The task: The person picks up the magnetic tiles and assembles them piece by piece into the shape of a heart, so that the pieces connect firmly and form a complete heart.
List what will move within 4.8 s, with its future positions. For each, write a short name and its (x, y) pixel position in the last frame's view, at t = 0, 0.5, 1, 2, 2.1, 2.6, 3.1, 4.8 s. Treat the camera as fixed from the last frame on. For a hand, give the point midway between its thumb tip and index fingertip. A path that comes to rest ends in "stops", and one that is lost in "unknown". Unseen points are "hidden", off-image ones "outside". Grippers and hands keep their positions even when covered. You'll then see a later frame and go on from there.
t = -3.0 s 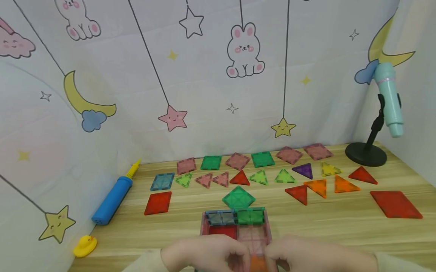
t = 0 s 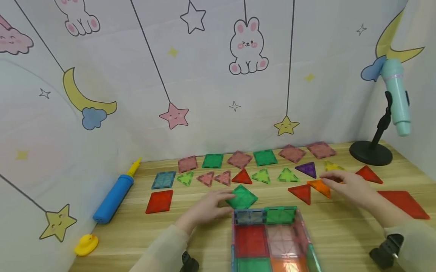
green square tile: (241, 198) (216, 200) (213, 200) (249, 224) stops
red square tile: (403, 204) (395, 209) (373, 203) (286, 225) (287, 225) (290, 225) (289, 224) (287, 219)
red square tile: (159, 202) (159, 202) (159, 202) (159, 202) (159, 202) (159, 202) (167, 206) (282, 240)
left hand: (230, 201) (211, 206) (209, 194) (245, 212) (247, 215) (185, 192) (170, 201) (243, 209)
right hand: (314, 181) (374, 198) (353, 198) (271, 221) (271, 221) (272, 221) (272, 221) (270, 237)

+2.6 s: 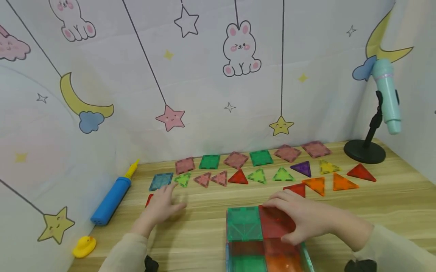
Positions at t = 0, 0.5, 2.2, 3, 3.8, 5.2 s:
red square tile: (278, 221) (277, 221) (272, 214) (272, 214) (272, 214) (275, 222)
red square tile: (151, 200) (163, 206) (272, 237) (286, 255) (286, 255) (283, 257)
blue square tile: (161, 181) (161, 181) (161, 181) (167, 190) (207, 212) (242, 258)
left hand: (182, 193) (167, 202) (237, 208) (167, 195) (197, 215) (219, 218)
right hand: (265, 219) (265, 219) (262, 234) (276, 252) (283, 217) (279, 215)

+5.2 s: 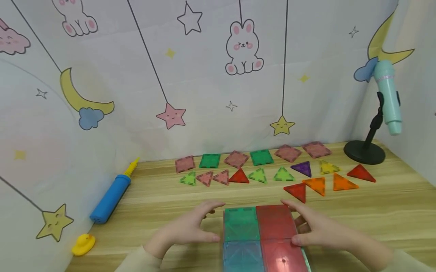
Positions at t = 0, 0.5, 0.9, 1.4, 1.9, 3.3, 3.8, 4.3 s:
multicolored magnetic tile box: (262, 242) (253, 245) stops
green square tile: (241, 224) (231, 229) stops
red square tile: (276, 221) (266, 225) stops
red square tile: (283, 256) (273, 258) stops
blue square tile: (243, 257) (233, 259) stops
lime green triangle tile: (189, 179) (192, 180) (194, 182) (201, 186) hidden (195, 194) (203, 199) (210, 207)
pink triangle tile: (205, 178) (205, 178) (205, 178) (209, 180) (209, 180) (204, 190) (211, 194) (220, 194)
red triangle tile: (297, 191) (297, 191) (297, 191) (297, 191) (297, 191) (296, 191) (289, 196) (273, 196)
left hand: (220, 217) (194, 180) (200, 182) (206, 185) (210, 179) (202, 191) (209, 193) (218, 188)
right hand: (281, 214) (279, 197) (287, 192) (289, 192) (290, 195) (291, 194) (286, 196) (269, 194)

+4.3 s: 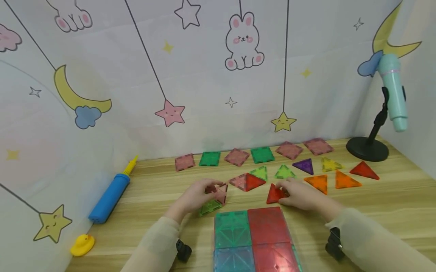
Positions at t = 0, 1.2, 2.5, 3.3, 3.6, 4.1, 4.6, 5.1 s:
multicolored magnetic tile box: (254, 246) (254, 246) (198, 225) (176, 204) (172, 203) stops
green square tile: hidden hidden (217, 246) (187, 225) (185, 225) stops
green square tile: (232, 229) (232, 229) (178, 196) (162, 181) stops
red square tile: (268, 225) (268, 225) (207, 193) (188, 179) stops
red square tile: (275, 258) (275, 258) (211, 222) (183, 202) stops
blue square tile: (234, 260) (234, 260) (184, 232) (161, 212) (152, 205) stops
lime green triangle tile: (210, 207) (239, 198) (282, 193) (277, 197) (268, 200) (246, 206) (244, 205) hidden
pink triangle tile: (220, 194) (253, 188) (297, 193) (289, 203) (280, 205) (253, 216) (245, 215) (244, 217)
red triangle tile: (275, 195) (269, 194) (309, 200) (293, 223) (288, 226) (258, 239) (247, 242) (247, 247)
left hand: (218, 187) (244, 179) (200, 230) (180, 209) (220, 209) (250, 208) (244, 209) (243, 213)
right hand: (270, 192) (258, 181) (300, 191) (283, 196) (276, 201) (248, 209) (243, 202) (252, 188)

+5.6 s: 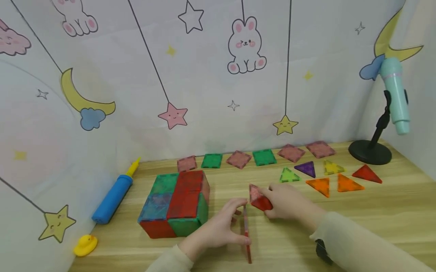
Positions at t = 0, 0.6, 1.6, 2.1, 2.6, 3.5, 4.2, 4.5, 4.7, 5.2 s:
pink triangle tile: (255, 193) (264, 201) (268, 205) (276, 205) (279, 208) stops
red triangle tile: (262, 203) (269, 213) (271, 218) (282, 219) stops
lime green triangle tile: (268, 200) (282, 228) (290, 236) (291, 239) (287, 246) stops
green square tile: (264, 157) (264, 157) (264, 157) (264, 157) (264, 157) (264, 157) (261, 166) (259, 176) (256, 183) (257, 198)
right hand: (257, 200) (263, 207) (267, 213) (268, 200) (272, 203) (276, 175) (259, 174) (255, 183) (253, 189) (254, 195)

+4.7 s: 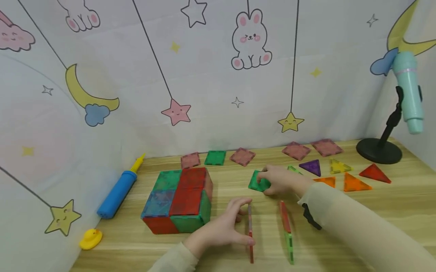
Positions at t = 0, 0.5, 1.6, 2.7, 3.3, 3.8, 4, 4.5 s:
red triangle tile: (251, 251) (251, 246) (252, 245) (253, 246) (252, 246) (254, 246) (254, 246) (260, 247)
green square tile: (259, 181) (260, 197) (264, 198) stops
pink square tile: (296, 150) (296, 150) (296, 150) (261, 177) (265, 172) (267, 210) (268, 210) (274, 212)
right hand: (257, 187) (258, 193) (280, 160) (259, 181) (264, 172) (266, 206) (268, 208) (276, 210)

